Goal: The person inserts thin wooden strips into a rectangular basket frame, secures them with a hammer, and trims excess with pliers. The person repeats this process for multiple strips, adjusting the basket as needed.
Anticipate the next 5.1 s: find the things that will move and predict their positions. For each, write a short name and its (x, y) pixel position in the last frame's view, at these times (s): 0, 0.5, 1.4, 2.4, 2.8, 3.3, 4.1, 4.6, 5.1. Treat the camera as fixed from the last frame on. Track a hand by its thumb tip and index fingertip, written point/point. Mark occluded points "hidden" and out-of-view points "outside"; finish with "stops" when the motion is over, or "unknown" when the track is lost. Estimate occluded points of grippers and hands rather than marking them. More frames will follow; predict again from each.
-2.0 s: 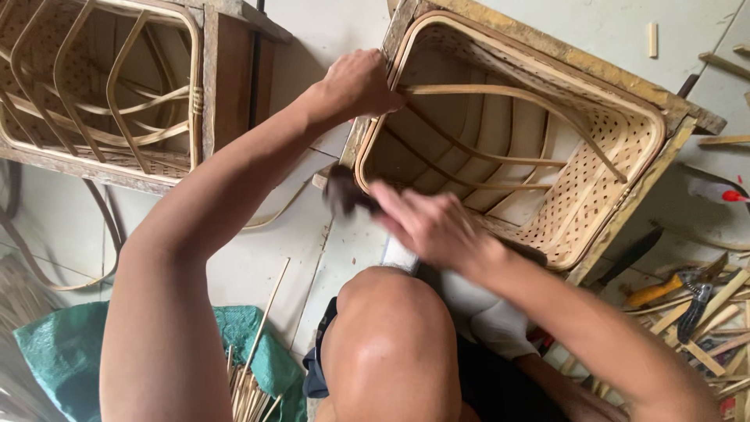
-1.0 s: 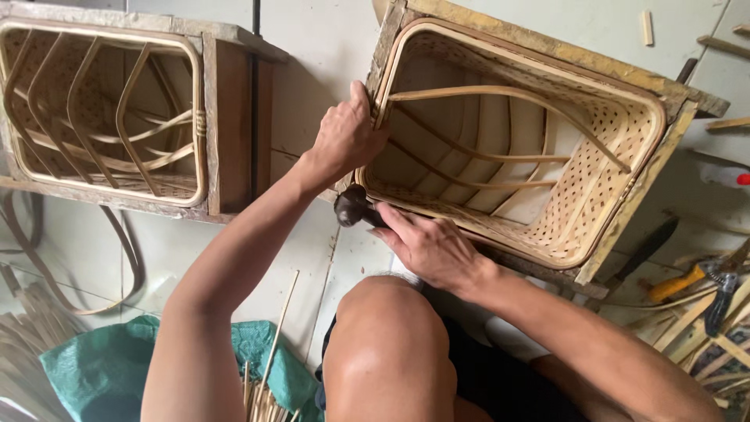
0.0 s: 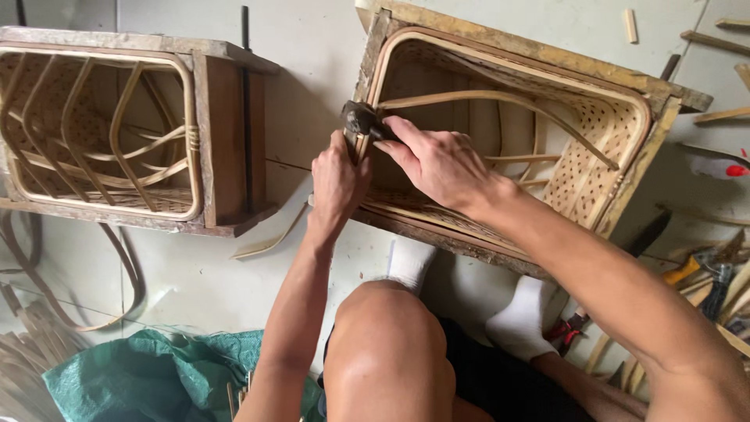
dark metal hammer: (382, 131) (743, 236) (659, 324) (648, 331) (626, 319) (601, 322) (705, 309) (657, 305) (680, 302)
left hand: (366, 153)/(349, 146) (472, 268)/(491, 215) (478, 258)/(479, 232) (465, 245)/(510, 226) (467, 249)/(498, 230) (461, 254)/(482, 217) (529, 136)/(546, 65) (548, 119)/(571, 38) (564, 106)/(597, 52)
right hand: (386, 138)/(385, 119) (708, 257)/(699, 253) (594, 313)/(592, 285) (578, 324)/(589, 292) (562, 314)/(570, 282) (562, 320)/(563, 287) (663, 313)/(652, 320) (626, 308)/(637, 308) (636, 292)/(650, 293)

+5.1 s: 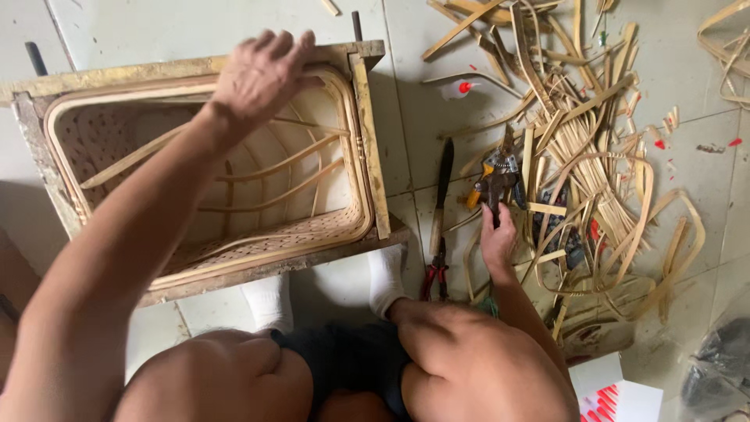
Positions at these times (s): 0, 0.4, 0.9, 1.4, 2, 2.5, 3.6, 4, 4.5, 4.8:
dark metal hammer: (495, 205) (517, 201) (475, 232) stops
red-handled pliers: (436, 272) (436, 272) (441, 278) (389, 184) (357, 140) (358, 137) (340, 155) (344, 167) (313, 136) (345, 154)
left hand: (309, 85)/(301, 25) (309, 81)/(314, 25) (315, 87)/(308, 27) (317, 65)/(318, 17) (309, 67)/(312, 22) (313, 71)/(313, 23) (323, 89)/(301, 21) (253, 88)/(233, 35) (226, 103)/(177, 63) (212, 107)/(176, 52)
right hand: (484, 206)/(496, 201) (498, 202)/(514, 200) (420, 308)/(420, 294) (379, 219)/(360, 206) (339, 156)/(331, 158) (351, 154)/(349, 159) (318, 169)/(304, 161) (322, 183)/(307, 173) (292, 165)/(283, 163) (335, 178)/(335, 176)

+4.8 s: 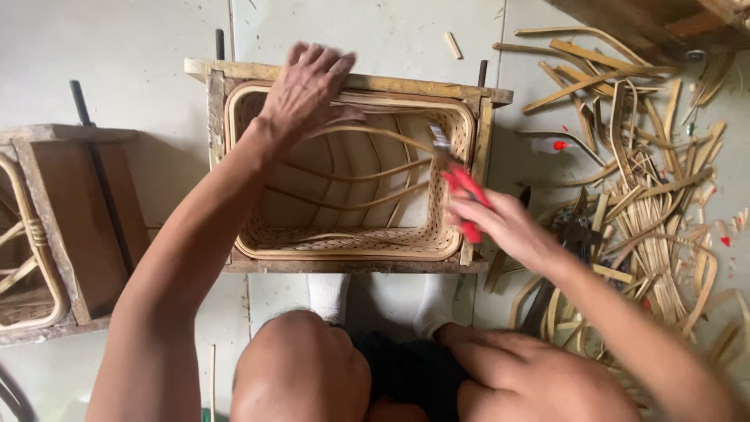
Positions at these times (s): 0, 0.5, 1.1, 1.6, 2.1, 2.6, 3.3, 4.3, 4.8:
red-handled pliers: (457, 184) (482, 246) (472, 237) (472, 237) (472, 237) (472, 237) (472, 237) (505, 215) (466, 165)
black-bladed knife with wooden handle: (504, 252) (504, 252) (527, 239) (538, 168) (509, 89) (462, 41) (526, 223) (494, 257) (494, 257)
left hand: (363, 117)/(348, 66) (411, 115)/(394, 76) (372, 119)/(388, 96) (386, 112)/(380, 86) (381, 114)/(376, 85) (375, 122)/(368, 66) (394, 105)/(427, 71) (423, 106)/(443, 90) (421, 105)/(440, 88)
right hand: (465, 206)/(453, 202) (473, 265)/(478, 258) (507, 231)/(521, 224) (538, 183)/(535, 167) (439, 97)/(457, 107) (436, 73)/(445, 76) (522, 214)/(522, 204) (509, 242)/(498, 227) (468, 171)/(454, 172)

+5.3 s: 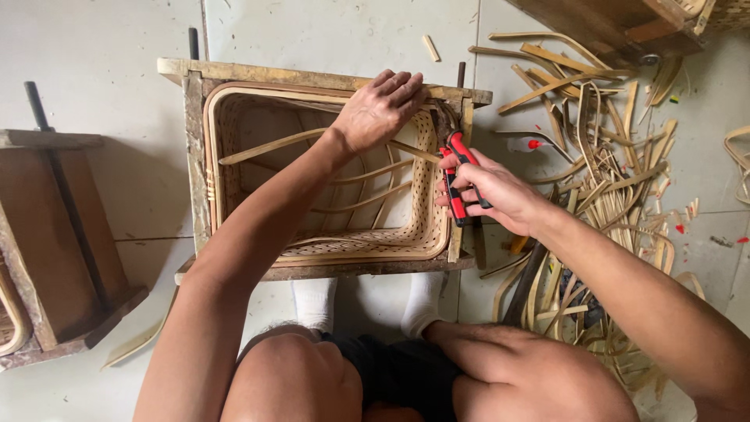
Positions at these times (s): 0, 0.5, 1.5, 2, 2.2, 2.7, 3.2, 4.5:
red-handled pliers: (457, 164) (457, 159) (511, 192) (466, 222) (473, 236) stops
left hand: (406, 109)/(423, 87) (401, 109)/(421, 89) (332, 170)/(334, 111) (321, 292)/(320, 240) (300, 273)/(315, 242) (302, 274)/(312, 244) (306, 271)/(315, 242) (348, 293)/(336, 240)
right hand: (458, 179)/(444, 166) (466, 175)/(456, 174) (497, 211)/(500, 217) (453, 231)/(455, 224) (484, 218)/(486, 212) (450, 187)/(449, 162) (438, 196)/(434, 176) (531, 109)/(528, 94)

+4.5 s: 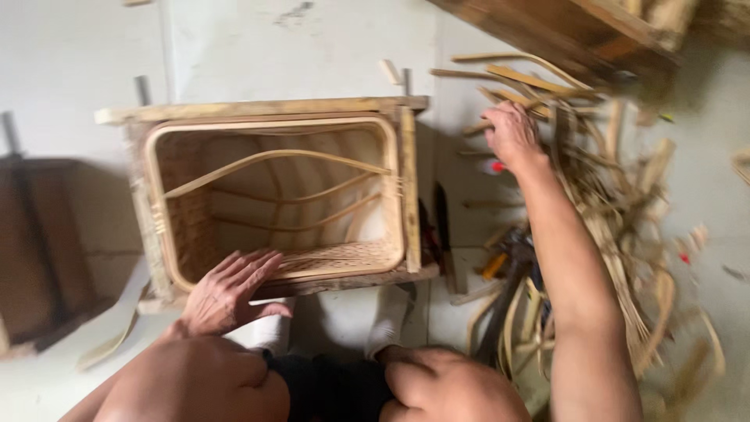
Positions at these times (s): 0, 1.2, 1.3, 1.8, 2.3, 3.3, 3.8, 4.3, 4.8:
thin curved bamboo strip: hidden (219, 171) (215, 169) (240, 184) (272, 193) (271, 164) stops
thin curved bamboo strip: hidden hidden hidden hidden hidden hidden hidden (205, 164) (220, 184)
left hand: (281, 305)/(272, 253) (151, 212)/(107, 195) (148, 212)/(106, 198) (148, 214)/(105, 196) (148, 218)/(143, 191) (157, 215)/(115, 186) (158, 216)/(111, 190) (166, 209)/(125, 187) (167, 209)/(127, 192)
right hand: (489, 132)/(485, 118) (123, 161)/(94, 141) (128, 166)/(99, 147) (144, 200)/(125, 186) (181, 206)/(180, 193) (504, 61)/(496, 41) outside (137, 160)/(108, 133) (152, 181)/(129, 161)

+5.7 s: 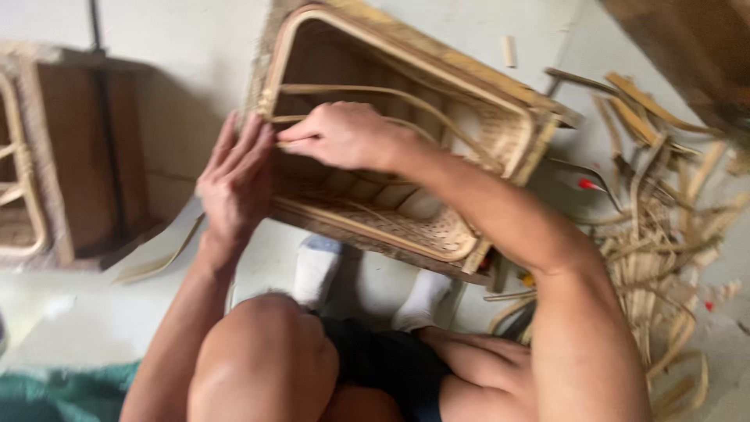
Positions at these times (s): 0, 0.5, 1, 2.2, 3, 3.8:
thin curved bamboo strip: (375, 158) (419, 163) stops
left hand: (258, 151)/(265, 130) (290, 204)/(287, 173) (380, 271)/(388, 220) (409, 263)/(421, 223) (423, 248)/(453, 214) (479, 103)/(514, 95)
right hand: (290, 149)/(283, 141) (561, 131)/(555, 125) (586, 109)/(592, 95) (534, 126)/(548, 103) (521, 135)/(532, 113) (496, 129)/(498, 110)

